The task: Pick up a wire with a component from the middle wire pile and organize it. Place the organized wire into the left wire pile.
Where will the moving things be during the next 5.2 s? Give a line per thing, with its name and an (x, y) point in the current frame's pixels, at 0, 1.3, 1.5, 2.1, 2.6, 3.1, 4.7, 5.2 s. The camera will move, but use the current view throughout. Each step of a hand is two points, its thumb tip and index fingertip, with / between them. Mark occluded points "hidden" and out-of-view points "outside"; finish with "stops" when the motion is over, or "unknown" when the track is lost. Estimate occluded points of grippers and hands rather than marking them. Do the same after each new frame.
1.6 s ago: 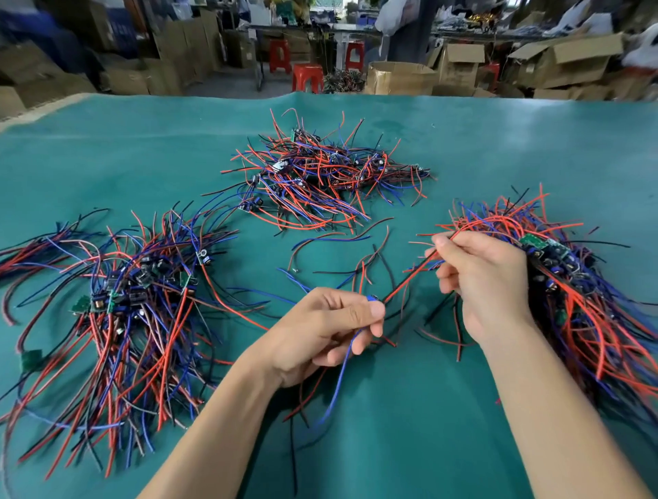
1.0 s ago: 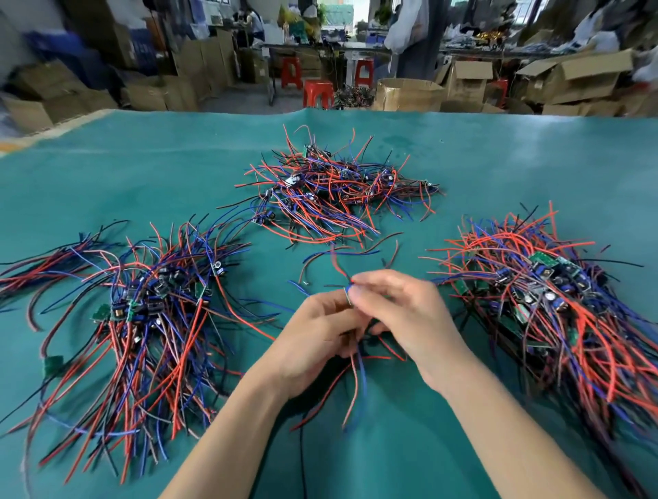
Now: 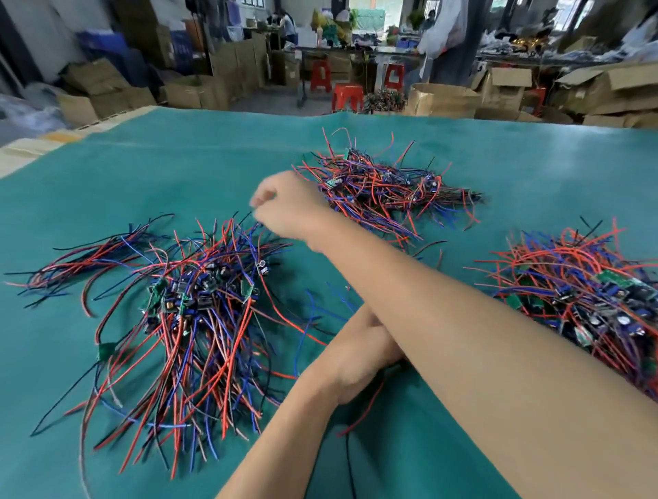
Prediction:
small circuit board with red, blue and black wires: hidden (362, 219) (418, 262) (413, 289) (430, 310) (445, 335) (552, 176) hidden
left hand: (417, 340)/(439, 326) (420, 332)/(432, 313) (420, 313)/(428, 297) (418, 301)/(431, 316) (429, 319)/(442, 348) (439, 339)/(439, 374) (421, 333)/(444, 349) unknown
right hand: (259, 212)/(253, 212) (358, 221)/(371, 220) (405, 268)/(424, 256) (427, 281)/(427, 289) (433, 294)/(417, 298) (489, 270)/(492, 277) (545, 171)/(542, 181) unknown

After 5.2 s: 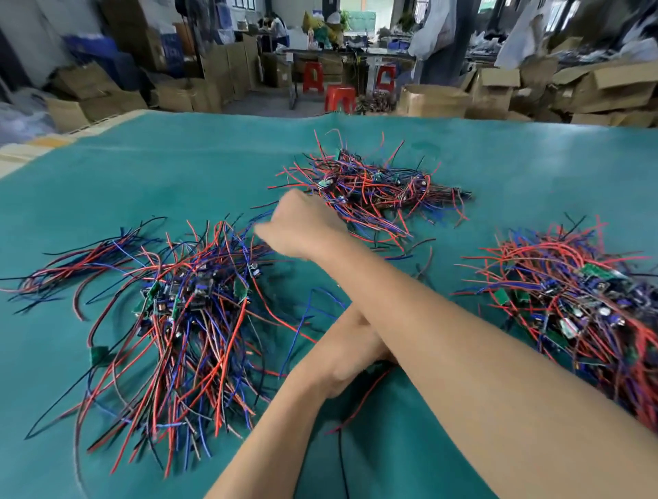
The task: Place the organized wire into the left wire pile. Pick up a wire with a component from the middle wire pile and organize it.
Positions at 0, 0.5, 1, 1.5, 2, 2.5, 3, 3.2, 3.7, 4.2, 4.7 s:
small circuit board with red, blue and black wires: (314, 239) (326, 238) (399, 284) (402, 292) (415, 294) (418, 307) (417, 314) (398, 289) (434, 280) (584, 216) hidden

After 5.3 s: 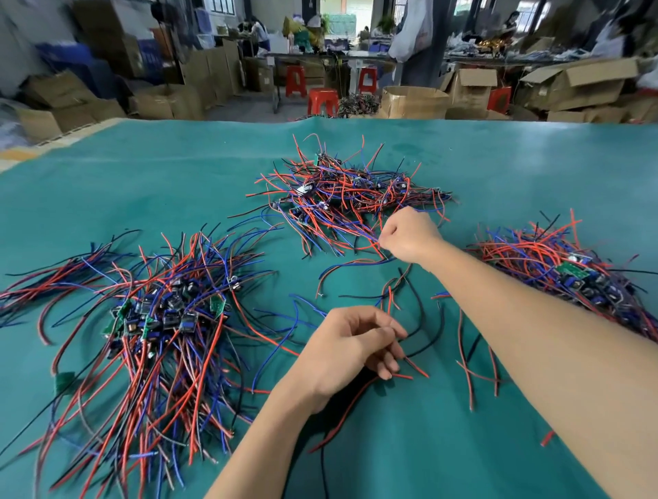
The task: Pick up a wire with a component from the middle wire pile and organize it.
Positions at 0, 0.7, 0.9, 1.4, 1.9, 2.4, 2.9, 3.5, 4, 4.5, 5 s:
small circuit board with red, blue and black wires: (304, 190) (321, 287) (338, 281) (401, 311) (401, 315) (399, 322) (391, 305) (446, 276) (323, 180) hidden hidden
left hand: (387, 333)/(400, 340) (348, 283)/(371, 297) (364, 290)/(373, 315) (409, 314)/(428, 363) (395, 311)/(416, 341) (391, 312)/(413, 340) (391, 329)/(402, 335) (403, 331)/(419, 353) (406, 344)/(420, 358) (393, 345)/(410, 350) (385, 334)/(401, 323)
right hand: (392, 240)/(387, 243) (392, 389)/(389, 387) (425, 304)/(417, 304) (400, 300)/(383, 308) (407, 284)/(410, 300) (510, 257)/(488, 271) (382, 308)/(378, 297) (441, 267)/(439, 263) (306, 168)/(309, 184) (317, 246)/(325, 246) (379, 223)/(377, 229)

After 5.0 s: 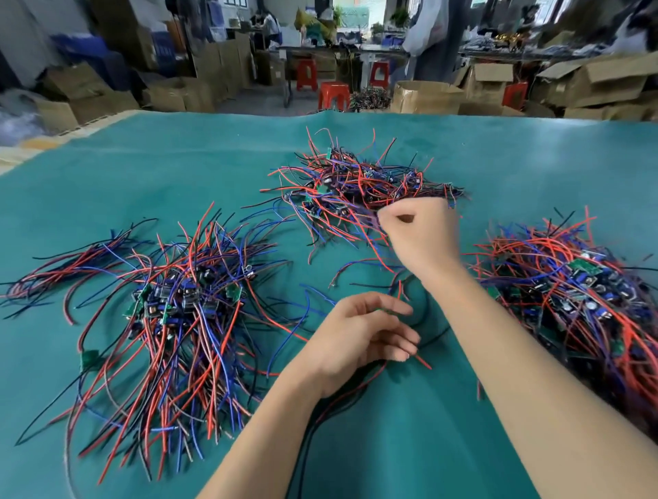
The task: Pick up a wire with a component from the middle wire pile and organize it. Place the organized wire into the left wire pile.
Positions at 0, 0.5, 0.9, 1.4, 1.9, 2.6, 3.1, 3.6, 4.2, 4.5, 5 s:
small circuit board with red, blue and black wires: (344, 206) (351, 251) (375, 274) (393, 296) (402, 302) (414, 328) (397, 296) (407, 285) (506, 223) hidden hidden
left hand: (395, 323)/(411, 313) (349, 260)/(380, 280) (375, 275)/(392, 282) (397, 295)/(419, 298) (409, 302)/(422, 332) (424, 318)/(430, 353) (402, 313)/(427, 311) (404, 297)/(424, 320) (424, 322)/(438, 346) unknown
right hand: (392, 215)/(389, 222) (408, 322)/(402, 334) (396, 308)/(405, 326) (407, 275)/(385, 278) (394, 293)/(397, 302) (468, 255)/(460, 274) (440, 257)/(427, 270) (399, 296)/(405, 285) (502, 230)/(506, 225) unknown

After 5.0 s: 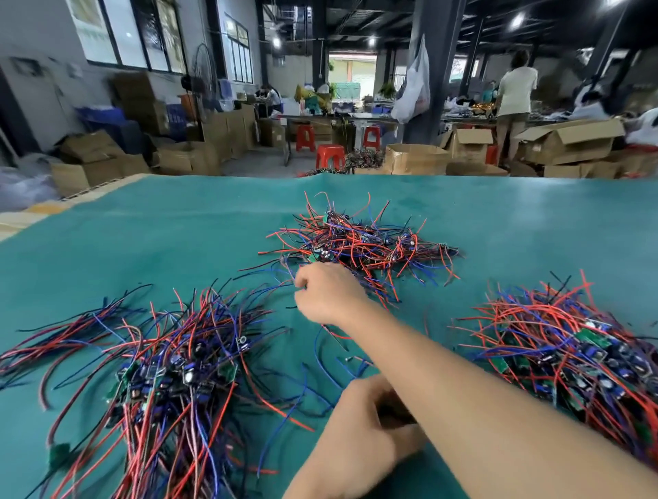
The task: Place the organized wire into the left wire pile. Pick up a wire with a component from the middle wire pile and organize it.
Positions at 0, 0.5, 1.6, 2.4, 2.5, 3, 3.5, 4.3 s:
small circuit board with red, blue and black wires: hidden hidden (416, 369) (413, 372) (411, 375) (413, 384) (416, 384) (448, 344)

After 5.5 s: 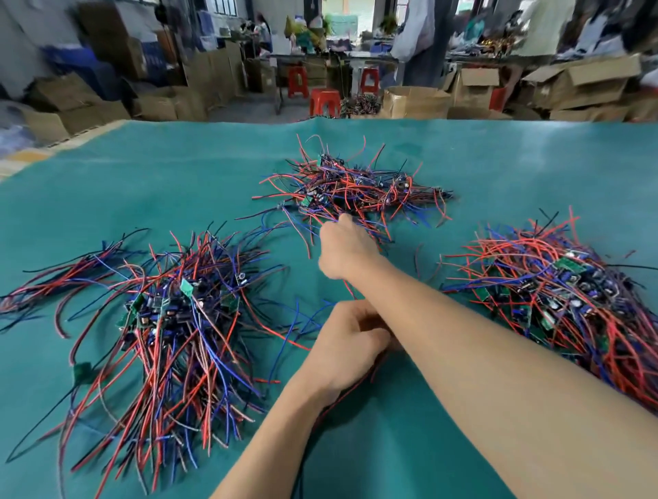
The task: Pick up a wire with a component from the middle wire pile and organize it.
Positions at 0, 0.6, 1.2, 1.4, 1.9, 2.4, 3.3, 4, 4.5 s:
small circuit board with red, blue and black wires: hidden (453, 210) (393, 302) (404, 303) (405, 323) (410, 338) (402, 295) (490, 245) (223, 192)
left hand: (384, 345)/(410, 331) (383, 323)/(402, 311) (385, 299)/(395, 305) (400, 308)/(403, 317) (405, 324)/(407, 339) (410, 342)/(410, 358) (386, 311)/(396, 323) (403, 327)/(418, 342) (397, 343)/(424, 339)
right hand: (330, 258)/(330, 242) (460, 215)/(463, 209) (398, 308)/(390, 305) (393, 294)/(391, 304) (405, 287)/(405, 299) (450, 270)/(449, 274) (382, 304)/(382, 292) (485, 231)/(489, 231) (210, 160)/(223, 201)

